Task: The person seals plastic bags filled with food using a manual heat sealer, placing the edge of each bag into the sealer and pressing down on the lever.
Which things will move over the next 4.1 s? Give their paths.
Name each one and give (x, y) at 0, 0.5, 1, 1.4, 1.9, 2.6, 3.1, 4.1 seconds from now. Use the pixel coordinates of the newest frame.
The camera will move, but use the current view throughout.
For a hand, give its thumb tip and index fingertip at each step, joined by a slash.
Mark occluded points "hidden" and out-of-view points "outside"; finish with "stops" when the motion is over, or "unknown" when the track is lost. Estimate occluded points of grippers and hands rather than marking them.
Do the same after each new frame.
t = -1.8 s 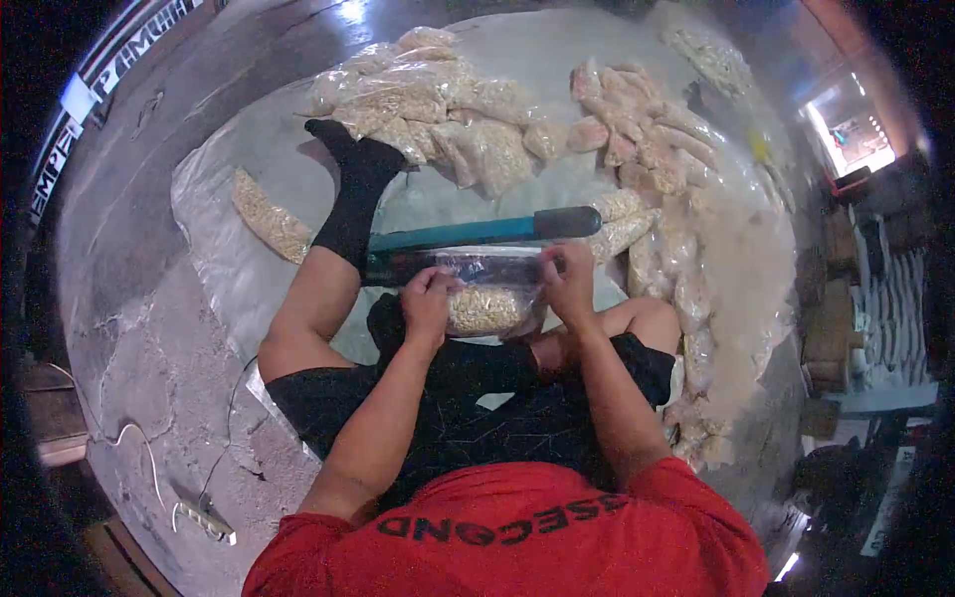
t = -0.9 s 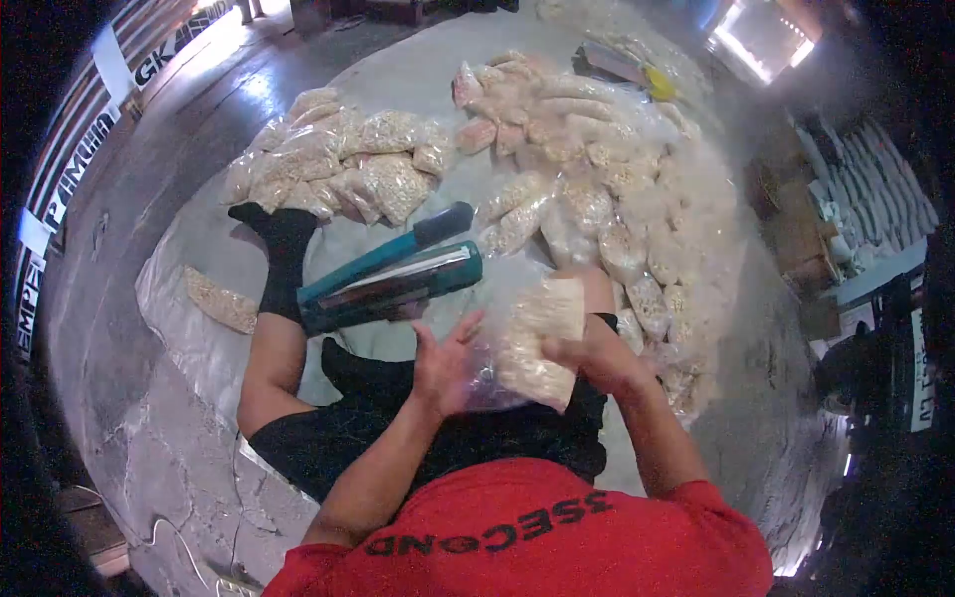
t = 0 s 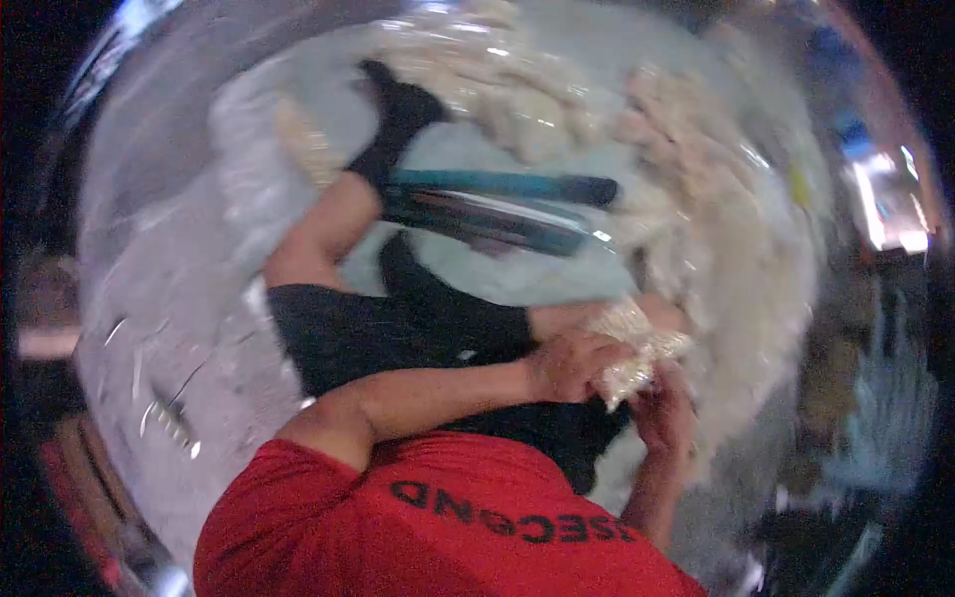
clear plastic bag of soybeans: (634, 346) (255, 160) (350, 49) hidden hidden hidden hidden hidden
clear plastic bag of soybeans: hidden hidden hidden hidden (655, 413) (681, 358) (542, 282) (510, 264)
left hand: (601, 384)/(622, 343) (251, 128)/(240, 129) (341, 22)/(337, 28) (650, 239)/(652, 236) (700, 529)/(696, 518) (637, 375)/(673, 378) (514, 277)/(537, 270) (484, 244)/(469, 236)
right hand: (662, 368)/(651, 363) (631, 340)/(653, 328) (641, 330)/(652, 327) (642, 408)/(645, 408) (633, 405)/(641, 413) (717, 340)/(719, 341) (558, 253)/(565, 243) (556, 252)/(559, 244)

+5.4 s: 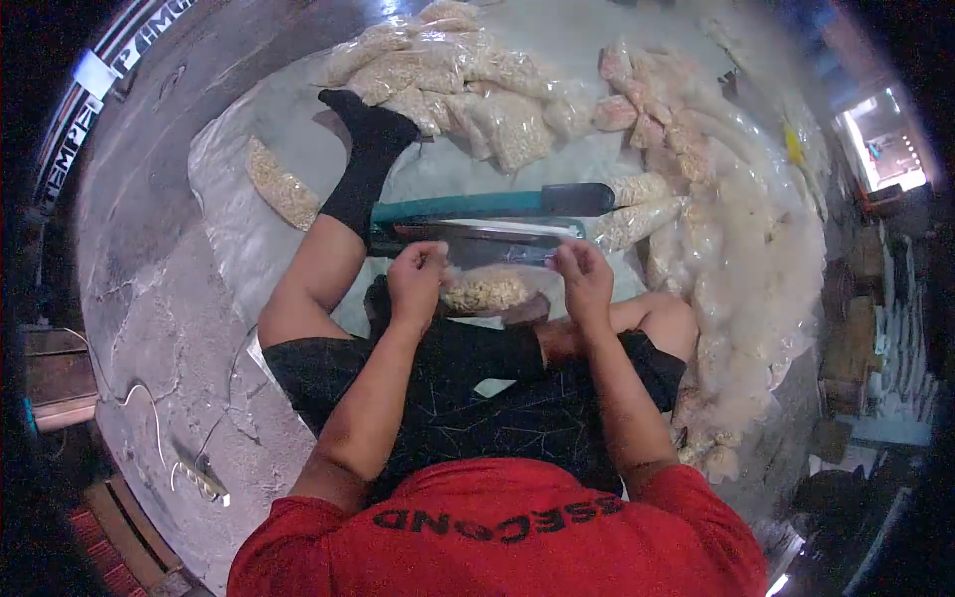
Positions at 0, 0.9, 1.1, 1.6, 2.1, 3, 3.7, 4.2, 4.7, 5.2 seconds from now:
right hand: (561, 250)/(560, 243) (558, 246)/(559, 247) (558, 241)/(559, 237) (556, 245)/(550, 248) (557, 243)/(553, 249) (561, 242)/(564, 229) (558, 253)/(549, 257) (558, 250)/(548, 257) (551, 244)/(544, 253) (552, 236)/(545, 245)

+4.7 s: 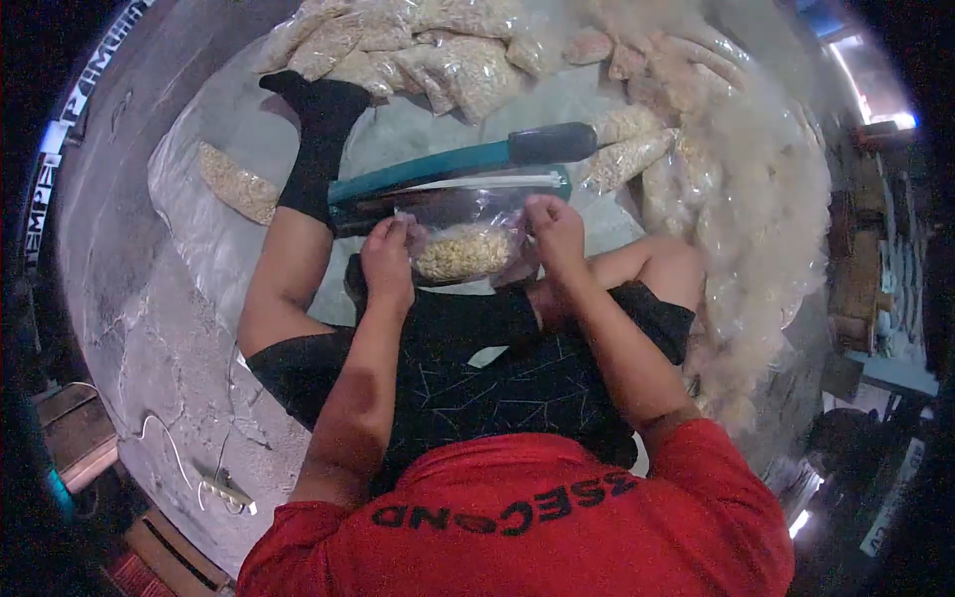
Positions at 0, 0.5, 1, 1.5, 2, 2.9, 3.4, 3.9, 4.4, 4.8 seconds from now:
teal manual heat sealer: (451, 179) (451, 179) (451, 179) (451, 179) (451, 179) (430, 192) (434, 199) (433, 194) (434, 187) (442, 183)
clear plastic bag of soybeans: (464, 246) (463, 238) (463, 239) (461, 239) (463, 238) (460, 236) (456, 227) (457, 232) stops
right hand: (531, 197)/(524, 207) (531, 187)/(525, 197) (527, 190)/(525, 204) (526, 189)/(525, 203) (529, 190)/(530, 202) (512, 145)/(521, 155) (519, 142)/(517, 145) (518, 148)/(519, 149) (514, 153)/(524, 159) (508, 156)/(526, 163)

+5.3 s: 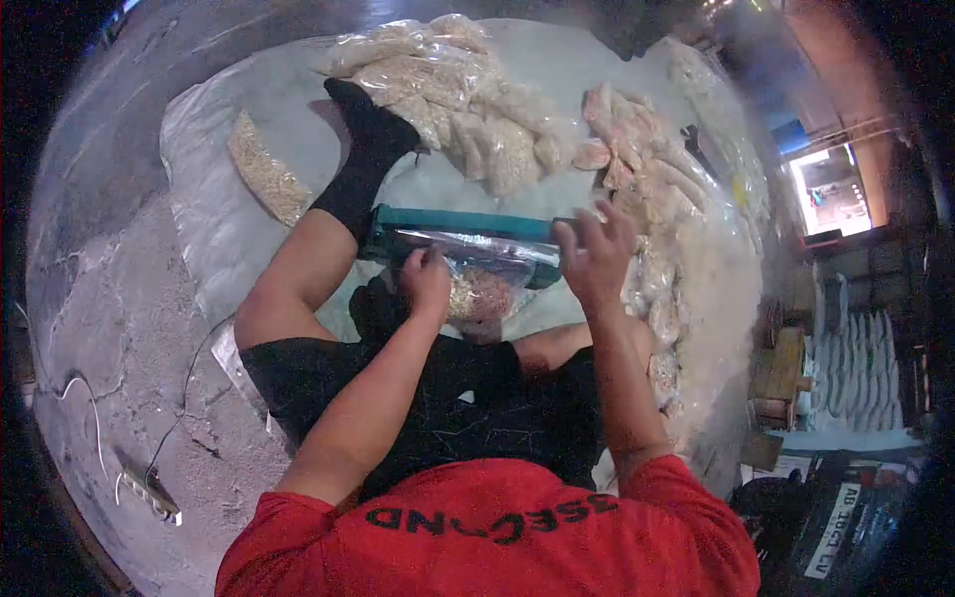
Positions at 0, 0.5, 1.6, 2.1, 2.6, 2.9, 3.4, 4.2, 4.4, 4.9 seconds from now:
clear plastic bag of soybeans: (479, 291) (480, 288) (604, 363) (627, 394) (617, 383) (435, 238) hidden hidden hidden hidden
clear plastic bag of soybeans: hidden hidden hidden hidden hidden (663, 293) (663, 275) (683, 302) (567, 330) (512, 312)
left hand: (436, 245)/(437, 256) (435, 246)/(440, 256) (535, 335)/(553, 338) (631, 402)/(628, 355) (598, 416)/(622, 379) (474, 185)/(458, 156) (520, 239)/(508, 242) (572, 353)/(553, 349) (536, 293)/(531, 286) (473, 282)/(467, 281)
right hand: (566, 226)/(583, 220) (531, 253)/(540, 250) (617, 387)/(569, 353) (635, 414)/(636, 401) (645, 377)/(633, 383) (639, 330)/(649, 328) (634, 282)/(635, 289) (710, 311)/(711, 304) (609, 305)/(611, 301) (552, 300)/(547, 302)

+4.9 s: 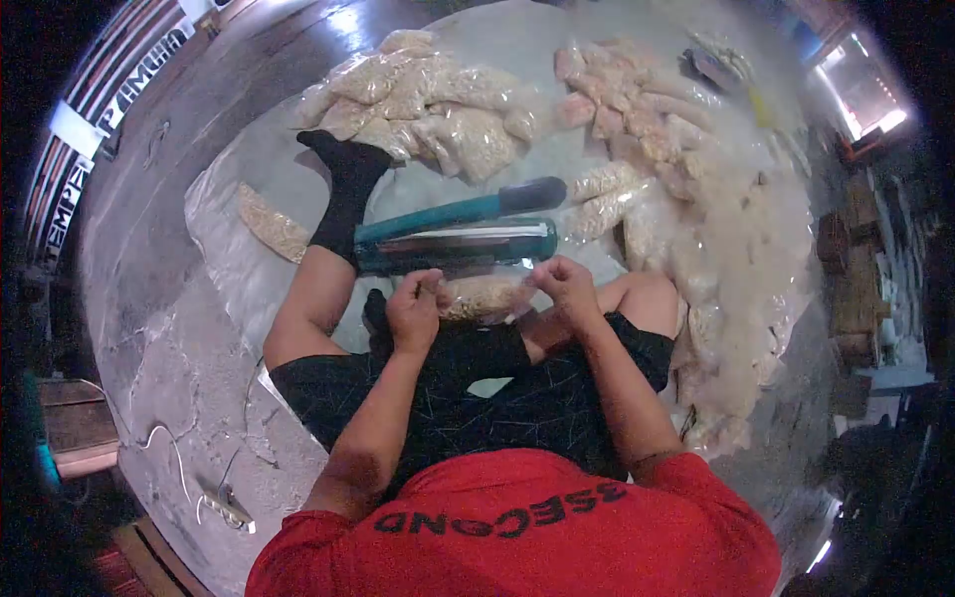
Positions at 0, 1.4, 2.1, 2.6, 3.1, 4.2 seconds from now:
clear plastic bag of soybeans: (482, 293) (470, 287) (470, 280) (463, 279) (463, 278) (452, 265)
left hand: (433, 273)/(436, 273) (423, 255)/(421, 258) stops
right hand: (533, 271)/(532, 275) (529, 243)/(528, 246) (524, 245)/(522, 250) (517, 238)/(518, 246) (517, 236)/(523, 246) (512, 211)/(514, 208)

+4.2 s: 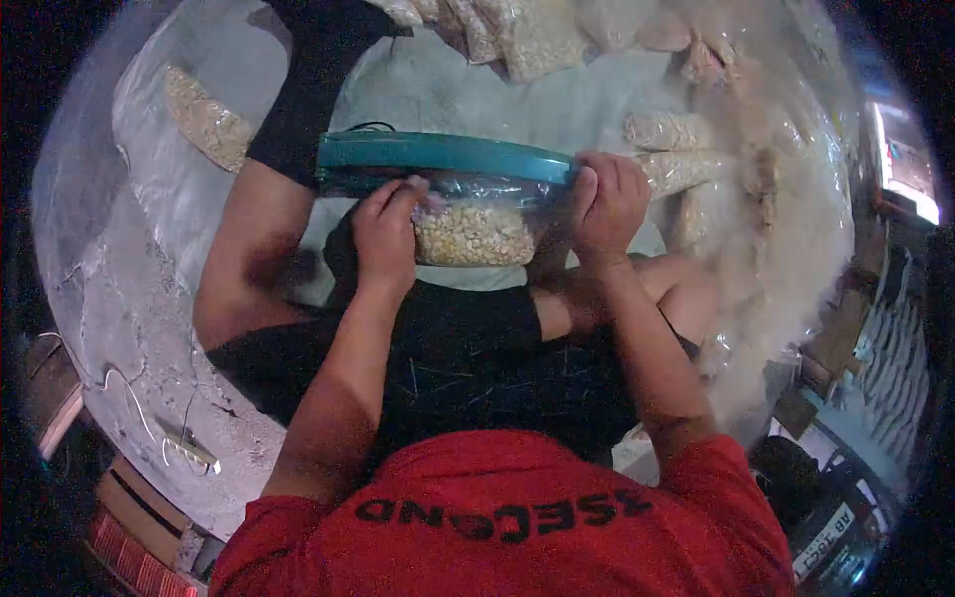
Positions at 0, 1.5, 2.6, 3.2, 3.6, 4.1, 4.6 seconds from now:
teal manual heat sealer: (451, 161) (453, 171) (482, 158) stops
clear plastic bag of soybeans: (475, 231) (479, 240) (482, 240) (609, 381) (649, 405) (664, 415) hidden
clear plastic bag of soybeans: hidden hidden hidden (725, 249) (725, 249) (725, 249) (735, 222)
left hand: (418, 185)/(427, 188) (420, 188)/(429, 197) (422, 188)/(428, 191) (562, 409)/(562, 380) (628, 385)/(642, 347) (629, 440)/(658, 409) outside
right hand: (585, 168)/(585, 158) (588, 174)/(591, 163) (571, 186)/(582, 178) (591, 404)/(560, 349) (683, 406)/(692, 383) (726, 388)/(696, 384) (710, 219)/(708, 234)

